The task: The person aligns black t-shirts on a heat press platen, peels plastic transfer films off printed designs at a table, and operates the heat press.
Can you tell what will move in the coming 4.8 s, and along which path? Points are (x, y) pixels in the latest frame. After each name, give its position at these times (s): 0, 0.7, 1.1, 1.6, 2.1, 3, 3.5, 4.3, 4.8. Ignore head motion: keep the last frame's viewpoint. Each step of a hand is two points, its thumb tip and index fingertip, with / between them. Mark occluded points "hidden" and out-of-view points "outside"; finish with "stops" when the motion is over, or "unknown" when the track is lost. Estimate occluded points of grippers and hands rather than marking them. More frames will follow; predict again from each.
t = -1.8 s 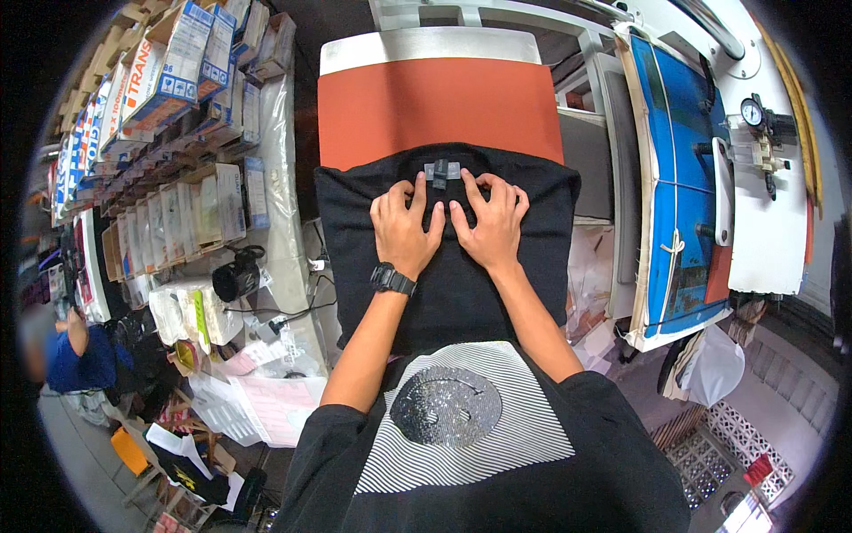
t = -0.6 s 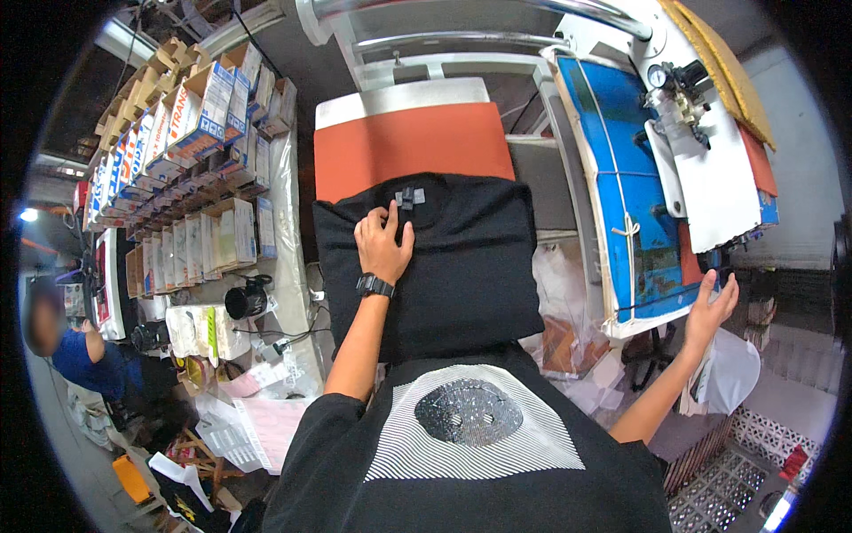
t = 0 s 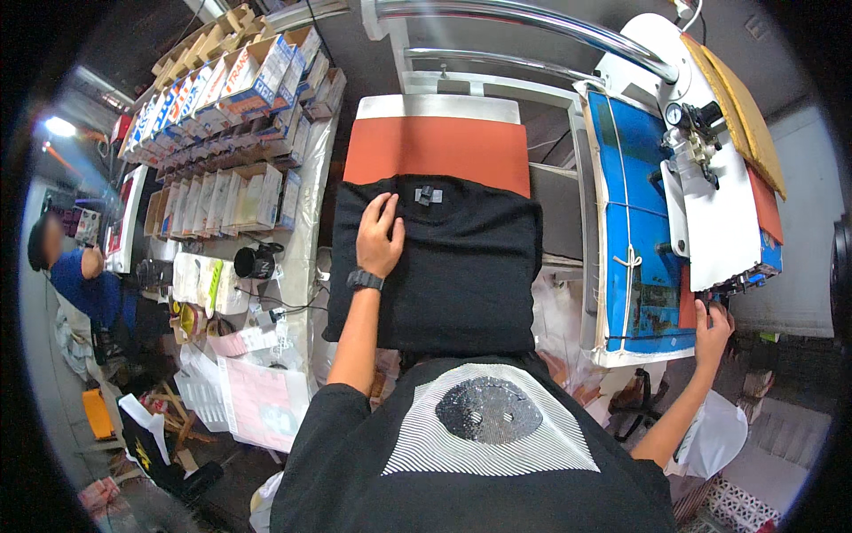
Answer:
blue and white heat press head: (676, 213) (677, 218) (676, 216) (674, 218) (655, 221) (439, 189) (468, 256) stops
left hand: (398, 219)/(395, 196) (420, 217)/(417, 195) (420, 218)/(418, 197) (415, 217)/(415, 196) (338, 288)/(340, 272) (249, 265)/(257, 253) (345, 428)/(373, 392) (534, 531)/(535, 528) outside
right hand: (701, 301)/(708, 313) (704, 301)/(706, 305) (700, 302)/(705, 302) (697, 301)/(703, 303) (680, 306)/(682, 310) (427, 316)/(545, 251) (291, 406)/(325, 405) outside outside

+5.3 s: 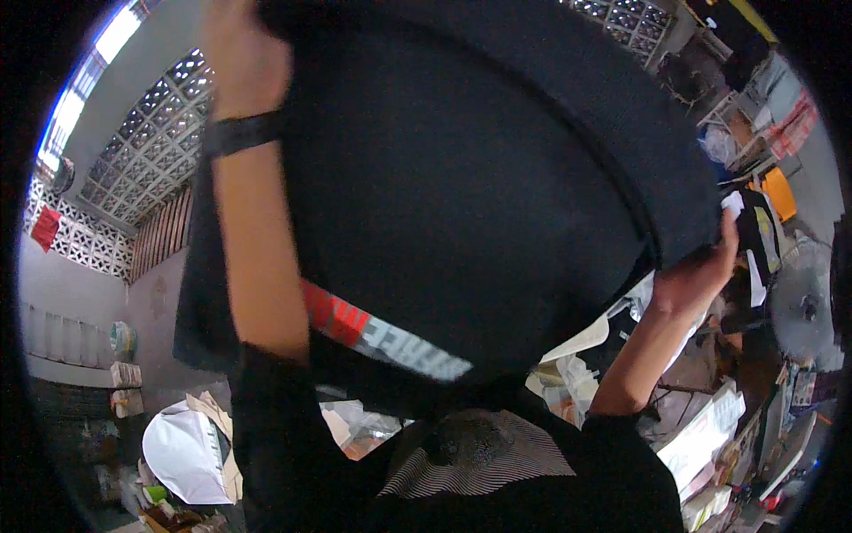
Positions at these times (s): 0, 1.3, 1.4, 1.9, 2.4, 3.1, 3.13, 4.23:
black shirt with red and white prints on both sides: (453, 213) (493, 271) stops
narrow clear transfer film strip: (386, 340) (386, 340) (386, 340) (386, 340) (386, 340) (386, 340) (386, 340) (497, 273)
left hand: (237, 33)/outside (418, 273)/(416, 255) (418, 272)/(416, 254) (417, 274)/(416, 256) (413, 273)/(412, 254) (484, 332)/(492, 325) (484, 332)/(492, 325) (484, 311)/(482, 312)
right hand: (729, 215)/(710, 184) (424, 266)/(437, 258) (427, 265)/(438, 259) (435, 262)/(437, 266) (497, 325)/(500, 322) (513, 331)/(518, 322) stops

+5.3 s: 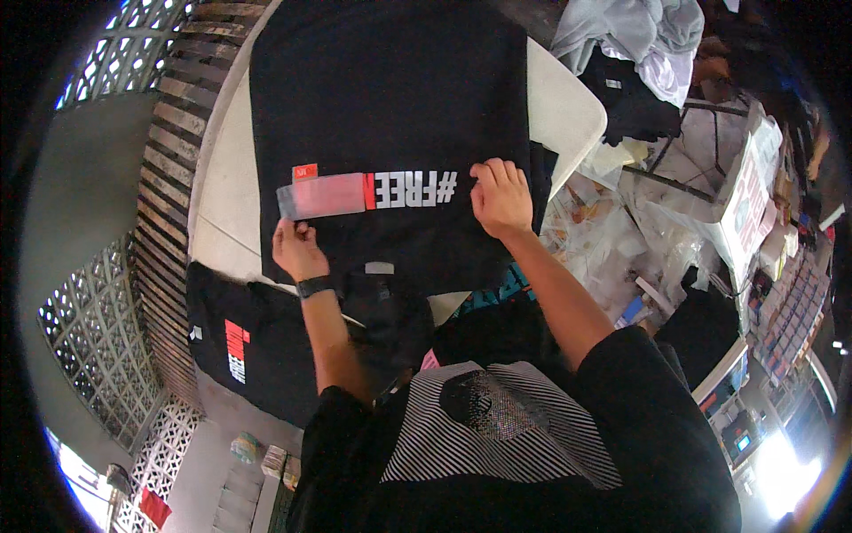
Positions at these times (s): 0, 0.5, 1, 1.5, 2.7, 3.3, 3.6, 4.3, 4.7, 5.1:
black shirt with red and white prints on both sides: (393, 127) (393, 127) (393, 127) (393, 127) (400, 125) (347, 231) (394, 144) stops
narrow clear transfer film strip: (326, 196) (255, 197) (249, 143) (173, 220) hidden hidden hidden hidden hidden hidden
large clear transfer film sheet: hidden hidden hidden hidden hidden (406, 126) (406, 126) (390, 143) stops
left hand: (284, 217)/(286, 218) (195, 220)/(196, 220) (180, 114)/(185, 114) (208, 287)/(207, 281) (319, 311)/(321, 295) (121, 419)/(117, 403) (208, 240)/(199, 237) (250, 152)/(239, 133) stops
right hand: (477, 186)/(475, 172) (484, 184)/(480, 170) (484, 182)/(481, 170) (500, 275)/(488, 247) (618, 220)/(605, 189) unknown

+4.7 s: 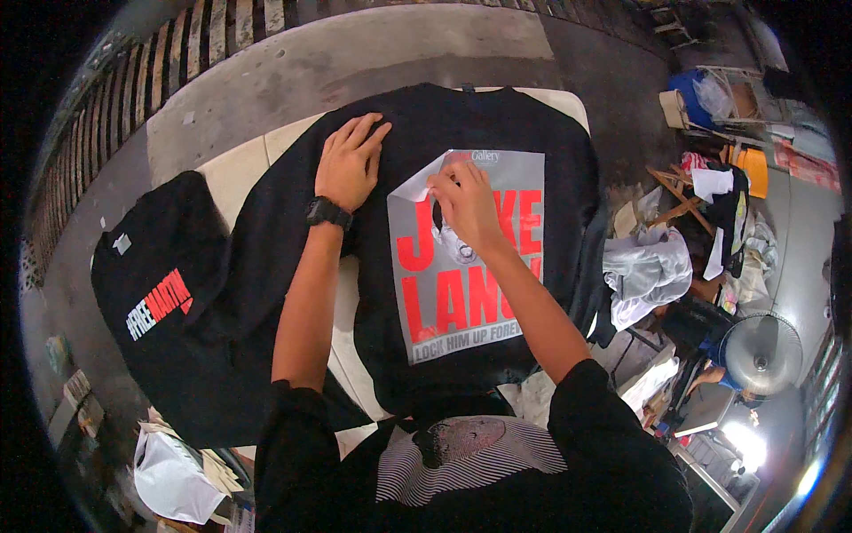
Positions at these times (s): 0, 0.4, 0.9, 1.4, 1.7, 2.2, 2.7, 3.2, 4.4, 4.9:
black shirt with red and white prints on both sides: (463, 251) (463, 251) (463, 251) (463, 251) (463, 251) (463, 251) (456, 260) (535, 454) outside outside
large clear transfer film sheet: (469, 256) (467, 256) (467, 256) (468, 256) (468, 261) (477, 289) (478, 413) (519, 513) hidden hidden
right hand: (437, 193)/(433, 187) (448, 203)/(444, 195) (469, 227)/(464, 219) (488, 257)/(482, 248) (498, 284)/(490, 275) (514, 367)/(512, 363) (495, 473)/(498, 467) (506, 494)/(508, 484) outside outside

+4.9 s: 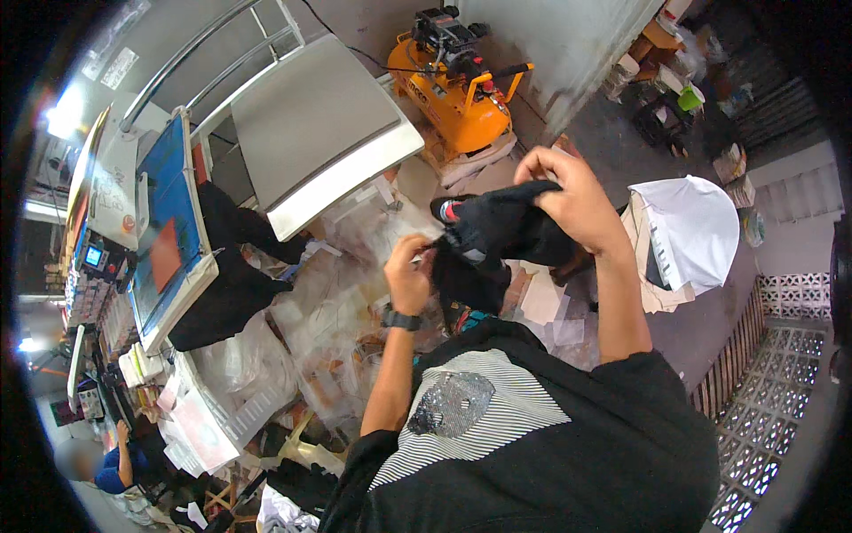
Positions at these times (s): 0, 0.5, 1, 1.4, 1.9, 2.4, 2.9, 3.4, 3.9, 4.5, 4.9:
black shirt with red and white prints on both sides: (495, 243) (460, 231) (363, 236) (302, 138) (320, 133) (312, 126) (289, 98) (290, 124) (321, 136) (338, 139) (349, 127)
left hand: (428, 253)/(425, 244) (297, 236)/(281, 229) (200, 314)/(200, 314) (125, 199)/(126, 209) (223, 122)/(219, 131) (224, 110)/(219, 120) (302, 132)/(294, 119) (289, 269)/(285, 263) (287, 228)/(282, 226) (295, 218)/(294, 211) (304, 265)/(298, 256)
right hand: (537, 202)/(527, 190) (605, 125)/(598, 113) (538, 119)/(538, 111) outside (346, 37)/(363, 39) (345, 34)/(360, 33) (353, 110)/(350, 95) (372, 114)/(364, 105) (402, 145)/(394, 140) (405, 143)/(400, 143) (304, 191)/(297, 186)

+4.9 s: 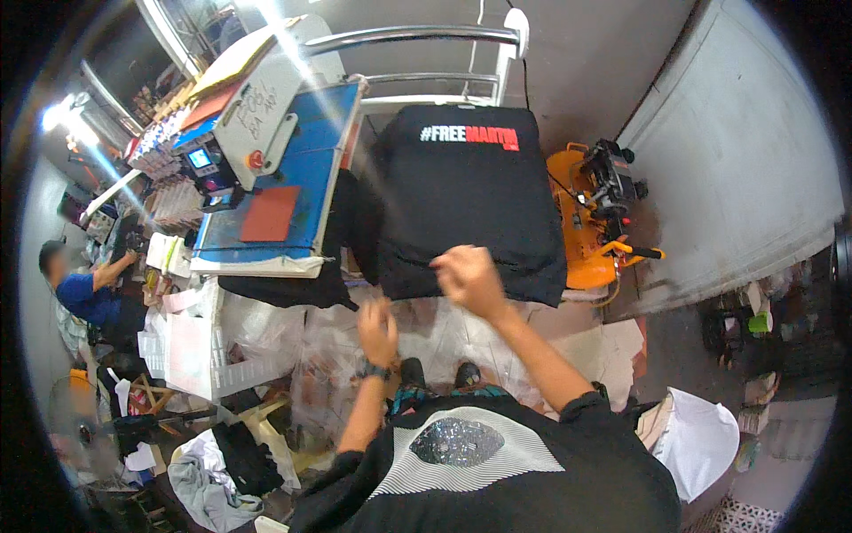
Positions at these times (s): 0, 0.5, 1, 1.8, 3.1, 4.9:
black t-shirt with grey neck label: (286, 289) (286, 289) (286, 289) (286, 289) (286, 289) (209, 216)
blue and white heat press head: (260, 147) (274, 140) (290, 133) (398, 136) (288, 133) (288, 133)
left hand: (391, 315)/(390, 304) (346, 459)/(351, 461) (353, 414)/(357, 420) (288, 287)/(292, 285) (244, 204)/(246, 207) (190, 190)/(189, 182)
right hand: (444, 275)/(442, 267) (226, 220)/(222, 200) (243, 204)/(248, 202) (417, 210)/(428, 200) (351, 149)/(355, 138) (268, 175)/(267, 169)

